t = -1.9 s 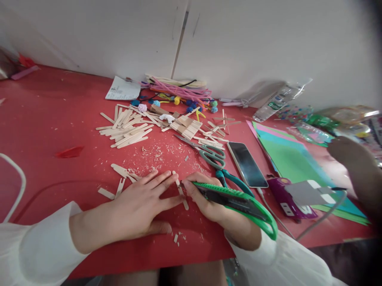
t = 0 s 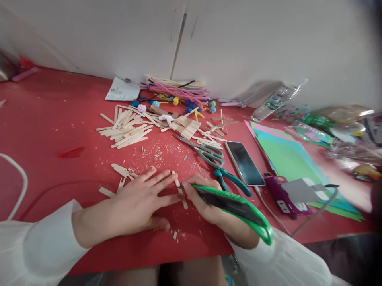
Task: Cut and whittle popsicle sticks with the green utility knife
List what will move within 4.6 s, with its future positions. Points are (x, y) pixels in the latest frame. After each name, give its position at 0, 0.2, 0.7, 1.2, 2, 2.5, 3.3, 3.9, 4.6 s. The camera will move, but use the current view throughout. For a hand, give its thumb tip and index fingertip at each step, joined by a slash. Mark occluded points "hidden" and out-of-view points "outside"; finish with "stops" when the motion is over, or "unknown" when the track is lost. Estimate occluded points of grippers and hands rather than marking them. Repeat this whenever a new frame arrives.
green utility knife: (230, 205) (236, 209) (230, 207) (237, 188) (226, 189) (226, 198) (222, 207) (224, 202) (227, 205)
left hand: (168, 226)/(182, 197) (169, 226)/(184, 196) (168, 226)/(182, 197) (168, 223)/(182, 191) (170, 204)/(174, 203) (172, 245)/(180, 198) (170, 248)/(182, 201) stops
right hand: (186, 187)/(187, 198) (189, 186)/(189, 196) (187, 185)/(188, 198) (198, 170)/(195, 177) (189, 177)/(191, 187) (189, 183)/(182, 183) (184, 185)/(180, 189) (186, 185)/(180, 190) (186, 186)/(181, 192)

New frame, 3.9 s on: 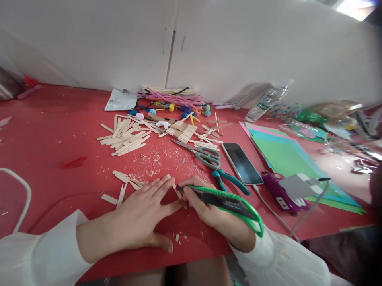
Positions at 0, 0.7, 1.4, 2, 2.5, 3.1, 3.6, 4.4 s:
green utility knife: (222, 202) (226, 204) (223, 203) (225, 204) (223, 208) stops

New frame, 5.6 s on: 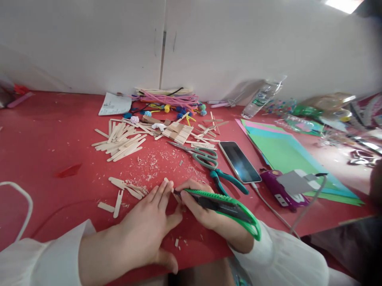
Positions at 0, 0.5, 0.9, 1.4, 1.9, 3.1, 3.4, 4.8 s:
green utility knife: (221, 206) (224, 204) (214, 193) (215, 190) (212, 188) (225, 204) (221, 204) (221, 209)
left hand: (178, 273)/(178, 210) (180, 274)/(180, 214) (174, 263)/(184, 208) (170, 190)/(167, 185) (172, 190)/(165, 186) (173, 186)/(168, 187) stops
right hand: (182, 191)/(178, 196) (183, 194)/(181, 201) (183, 190)/(184, 199) (181, 190)/(184, 199) (180, 189)/(181, 198) (185, 191)/(184, 202) (181, 192)/(181, 201) (180, 196)/(180, 204)

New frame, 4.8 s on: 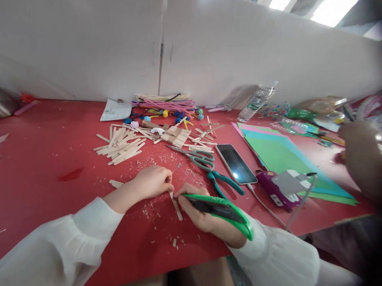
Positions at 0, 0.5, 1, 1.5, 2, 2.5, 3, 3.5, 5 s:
green utility knife: (217, 209) (218, 212) (217, 210) (219, 210) (215, 226) (222, 216) (218, 215) (216, 234) (219, 200)
right hand: (178, 197)/(178, 205) (179, 197)/(180, 210) (178, 197)/(178, 208) (181, 194)/(183, 210) (178, 201)/(176, 207) (183, 197)/(182, 207) (181, 199)/(179, 208) (180, 203)/(175, 207) (183, 195)/(183, 210)

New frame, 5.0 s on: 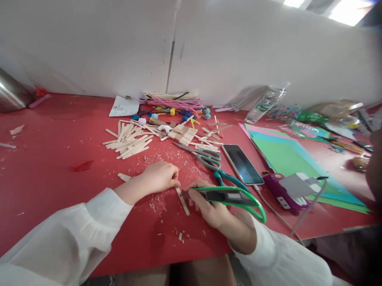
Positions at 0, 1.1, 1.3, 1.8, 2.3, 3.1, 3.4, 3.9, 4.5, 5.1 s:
green utility knife: (227, 197) (218, 179) (224, 189) (222, 205) (224, 202) (225, 204) (225, 205) (221, 194) (224, 205) (225, 201)
notched wooden popsicle stick: (183, 201) (182, 202) (181, 202) (181, 201) (181, 201) (181, 201) (181, 200) (180, 195) (174, 198) (172, 198)
left hand: (177, 184)/(173, 184) (177, 183)/(173, 184) (177, 184)/(173, 185) (177, 183)/(173, 184) (177, 184)/(173, 184) (177, 184)/(173, 184) (177, 182)/(173, 182) (187, 213)/(177, 184) (175, 205)/(188, 184) (175, 196)/(170, 197)
right hand: (190, 190)/(190, 205) (188, 182)/(186, 188) (188, 185)/(186, 190) (185, 190)/(183, 198) (185, 190)/(184, 202) unknown

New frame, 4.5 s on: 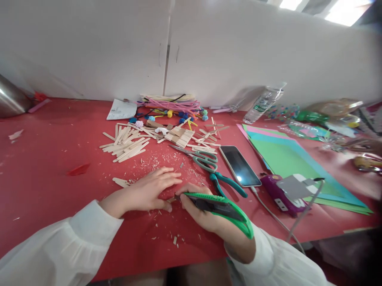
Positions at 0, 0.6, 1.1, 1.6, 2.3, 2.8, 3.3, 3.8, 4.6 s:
green utility knife: (218, 207) (219, 204) (226, 206) (219, 214) (222, 226) (224, 209) (222, 206) (223, 206) (225, 207)
left hand: (171, 208)/(184, 186) (170, 199)/(166, 200) (171, 199)/(166, 201) (172, 199)/(166, 200) (172, 199)/(165, 200) (170, 197)/(165, 200) (168, 196)/(164, 201) (168, 196)/(165, 201) (168, 197)/(166, 199)
right hand: (183, 195)/(179, 201) (184, 194)/(181, 204) (187, 194)/(181, 198) (182, 196)/(178, 204) (184, 202)/(178, 207) (187, 198)/(180, 202) stops

